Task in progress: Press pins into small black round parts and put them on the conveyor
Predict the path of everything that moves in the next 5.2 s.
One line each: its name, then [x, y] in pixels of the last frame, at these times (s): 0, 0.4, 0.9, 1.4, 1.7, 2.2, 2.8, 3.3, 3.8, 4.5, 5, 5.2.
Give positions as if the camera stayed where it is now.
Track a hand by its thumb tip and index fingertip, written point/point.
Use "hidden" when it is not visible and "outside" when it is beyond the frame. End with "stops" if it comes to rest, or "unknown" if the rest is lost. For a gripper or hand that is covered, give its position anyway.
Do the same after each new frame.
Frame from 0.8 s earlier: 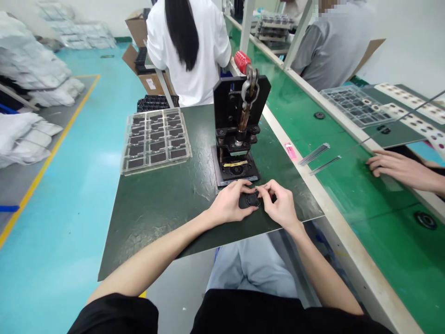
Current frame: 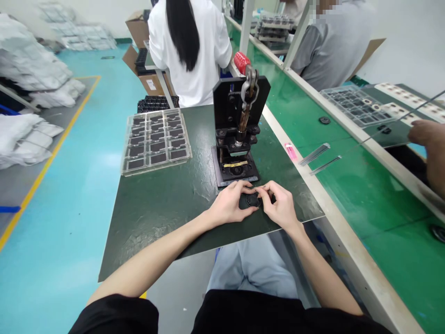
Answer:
small black round part: [250, 200] [249, 200] [250, 199] [250, 199] [250, 199] [249, 200] [237, 172] [236, 168] stops
red-handled press lever: [241, 62] [241, 62] [241, 62] [241, 62] [241, 62] [241, 62] [241, 62] [241, 62] [255, 73] [276, 91] [240, 61] [240, 61]
thin metal tool: hidden hidden [285, 180] [265, 182] [271, 181] [280, 180] [291, 178] [297, 173] hidden hidden hidden hidden
left hand: [255, 209]/[253, 190] [254, 209]/[251, 188] [257, 208]/[251, 193] [258, 212]/[251, 190] [258, 212]/[250, 189] [256, 210]/[250, 189] [242, 180]/[233, 166] [239, 178]/[229, 162] [239, 178]/[217, 155] [238, 178]/[215, 156] [237, 178]/[215, 156] [233, 177]/[215, 157]
right hand: [259, 188]/[263, 198] [256, 189]/[259, 199] [280, 189]/[273, 176] [259, 187]/[261, 177] [256, 188]/[258, 194] [253, 191]/[255, 201] [285, 178]/[276, 180] [299, 168]/[292, 165] unknown

